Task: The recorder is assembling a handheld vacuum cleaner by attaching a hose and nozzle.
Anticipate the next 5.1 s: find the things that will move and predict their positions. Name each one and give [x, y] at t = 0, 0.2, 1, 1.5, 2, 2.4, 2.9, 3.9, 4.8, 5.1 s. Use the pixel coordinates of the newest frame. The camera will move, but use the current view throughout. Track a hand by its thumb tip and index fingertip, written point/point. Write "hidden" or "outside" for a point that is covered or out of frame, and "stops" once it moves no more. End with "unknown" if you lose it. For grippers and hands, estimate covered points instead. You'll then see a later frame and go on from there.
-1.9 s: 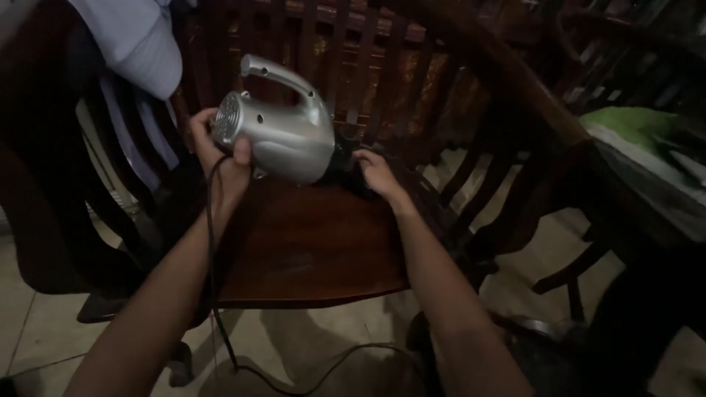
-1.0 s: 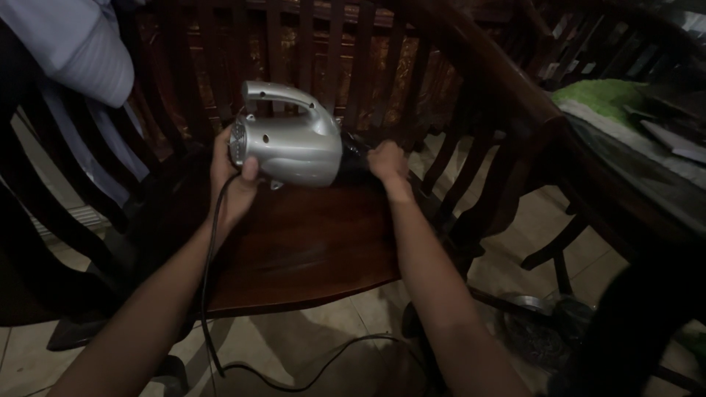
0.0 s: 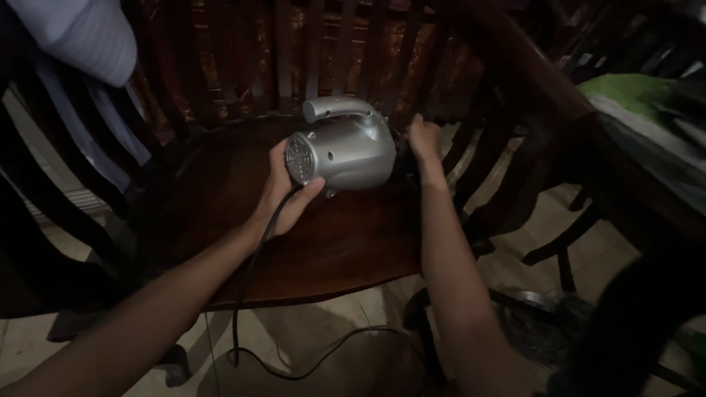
silver and black handheld vacuum cleaner: [351, 152] [345, 152] [356, 163] [353, 155] [334, 146] [299, 138] [269, 126] [294, 127] [316, 132] [304, 126]
left hand: [320, 181]/[293, 136] [314, 177]/[290, 139] [329, 195]/[299, 142] [330, 186]/[295, 126] [298, 163]/[269, 113] [257, 148]/[229, 98] [218, 122]/[201, 93] [258, 138]/[230, 100] [300, 166]/[257, 112] [290, 150]/[248, 103]
right hand: [417, 113]/[407, 132] [391, 94]/[376, 102] [387, 98]/[383, 123] [409, 122]/[403, 138] [399, 122]/[398, 145] [367, 125]/[368, 136] [348, 150]/[357, 138] [359, 146]/[375, 138] [380, 144]/[396, 136] [371, 148]/[384, 134]

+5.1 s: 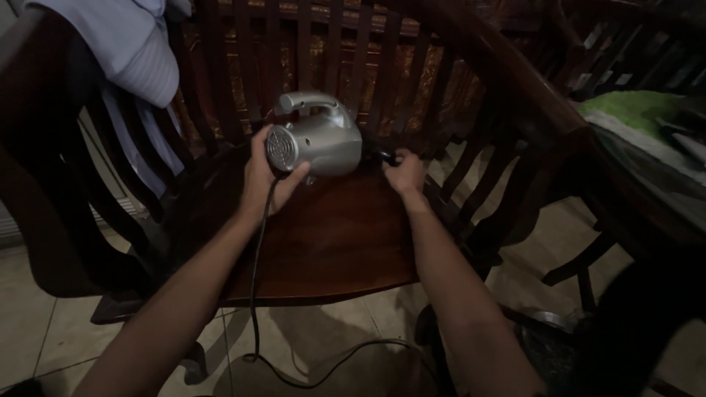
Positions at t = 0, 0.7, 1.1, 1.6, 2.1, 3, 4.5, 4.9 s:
silver and black handheld vacuum cleaner: [322, 144] [281, 137] [257, 127] [282, 130] [299, 137] [314, 126] [314, 126] [305, 127]
black vacuum nozzle: hidden [350, 161] [311, 154] [330, 148] hidden hidden hidden hidden
left hand: [308, 167]/[271, 124] [261, 137]/[220, 97] [248, 126]/[189, 99] [282, 146]/[217, 105] [307, 164]/[254, 123] [336, 173]/[279, 121] [314, 183]/[267, 143] [311, 172]/[252, 125]
right hand: [385, 164]/[398, 151] [352, 170]/[358, 153] [345, 172]/[342, 164] [343, 174]/[341, 168] [340, 176]/[339, 167] [305, 168]/[348, 126] [309, 158]/[344, 128] [308, 164]/[326, 139]

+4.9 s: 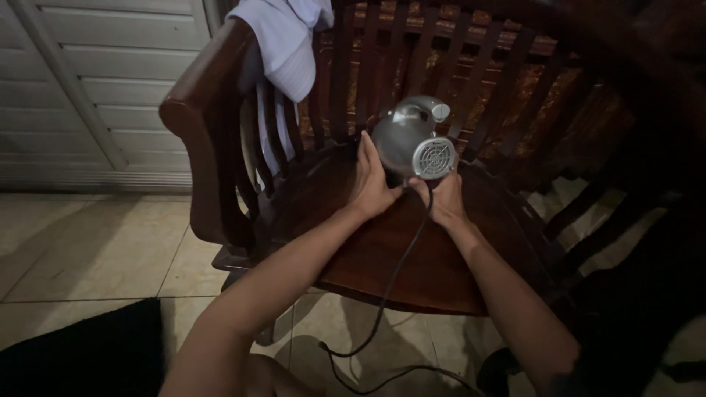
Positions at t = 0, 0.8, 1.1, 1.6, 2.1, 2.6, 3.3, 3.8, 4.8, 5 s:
silver and black handheld vacuum cleaner: [410, 140] [415, 137] [416, 139] [412, 147] [409, 147] [411, 149] [420, 160] [430, 162] [424, 168] [419, 170]
black vacuum nozzle: hidden hidden hidden hidden [333, 166] [317, 171] [331, 180] [339, 185] [343, 176] [342, 169]
left hand: [405, 184]/[361, 130] [391, 177]/[385, 126] [396, 179]/[397, 125] [406, 184]/[389, 121] [407, 183]/[392, 125] [410, 186]/[399, 131] [365, 150]/[352, 131] [345, 153]/[347, 151] [356, 190]/[359, 166] [352, 184]/[356, 162]
right hand: [405, 176]/[428, 154] [411, 166]/[449, 147] [421, 164]/[451, 149] [441, 164]/[461, 144] [452, 161]/[460, 142] [469, 156]/[457, 149] [507, 157]/[478, 150] [521, 160]/[495, 153] [501, 163]/[483, 170] [495, 172]/[481, 184]

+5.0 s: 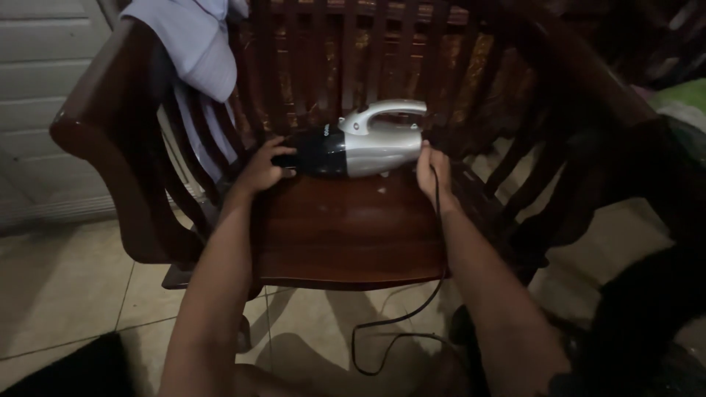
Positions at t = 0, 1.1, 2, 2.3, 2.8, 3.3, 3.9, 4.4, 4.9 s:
black flexible hose: hidden outside outside outside [509, 282] [322, 223] [344, 15] [356, 61] [374, 40]
black vacuum nozzle: [278, 161] hidden hidden hidden [263, 155] [263, 155] [263, 155] [263, 155] hidden
left hand: [294, 174]/[295, 151] [354, 172]/[369, 165] [529, 298]/[534, 295] [536, 301]/[553, 287] [551, 237]/[525, 225] [270, 83]/[267, 89] [279, 123]/[267, 104] [244, 114]/[255, 111] [281, 122]/[271, 105]
right hand: [427, 141]/[418, 155] [535, 270]/[527, 269] [518, 337]/[528, 333] [524, 337]/[538, 332] [484, 278]/[535, 262] [417, 292]/[424, 278] [431, 82]/[433, 78] [418, 132]/[423, 120] [439, 105]/[450, 90]

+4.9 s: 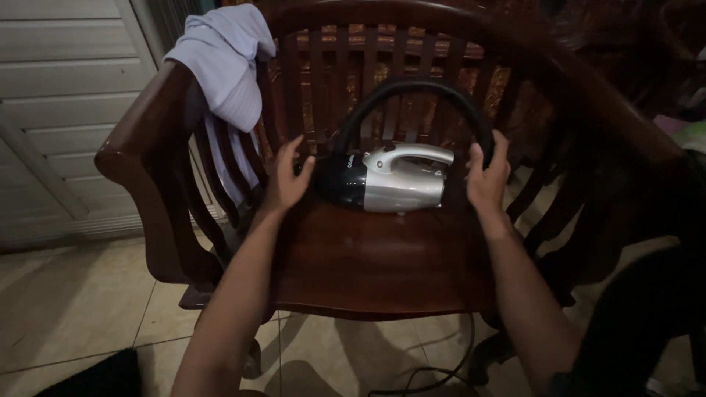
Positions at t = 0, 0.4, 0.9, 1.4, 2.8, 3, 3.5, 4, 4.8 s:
black flexible hose: [413, 85] [383, 107] [348, 104] [367, 102] hidden hidden hidden hidden hidden
pale lavender garment: [226, 64] [226, 64] [226, 64] [226, 64] [227, 130] [295, 131] [480, 113] hidden outside
left hand: [310, 156]/[302, 138] [331, 157]/[306, 118] [275, 129]/[252, 104] [290, 154]/[291, 123] [388, 189]/[387, 156] [340, 181]/[324, 137] [454, 133]/[458, 104] outside outside
right hand: [474, 144]/[487, 128] [448, 149]/[464, 126] [431, 162]/[441, 143] [458, 159]/[471, 142] [376, 157]/[375, 143] [434, 137]/[427, 135] [483, 184]/[551, 120] unknown

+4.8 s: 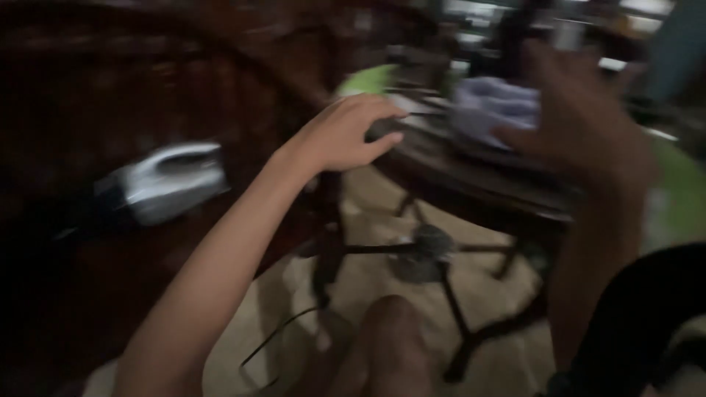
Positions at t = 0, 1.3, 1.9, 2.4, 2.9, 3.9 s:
silver and black handheld vacuum cleaner: [154, 192] [167, 202] [176, 196] [180, 193] [178, 192] [197, 175]
black vacuum nozzle: hidden [80, 256] [69, 251] [92, 269] [90, 270] [76, 303]
left hand: [396, 137]/[401, 113] [108, 263]/[90, 243] [99, 244]/[53, 233] [100, 241]/[82, 245] [95, 244]/[54, 245] [129, 238]/[111, 256]
right hand: [503, 133]/[531, 52] [150, 170]/[177, 171] [157, 165]/[187, 167] [164, 163]/[192, 168] [165, 160]/[192, 167] [189, 149]/[211, 153]

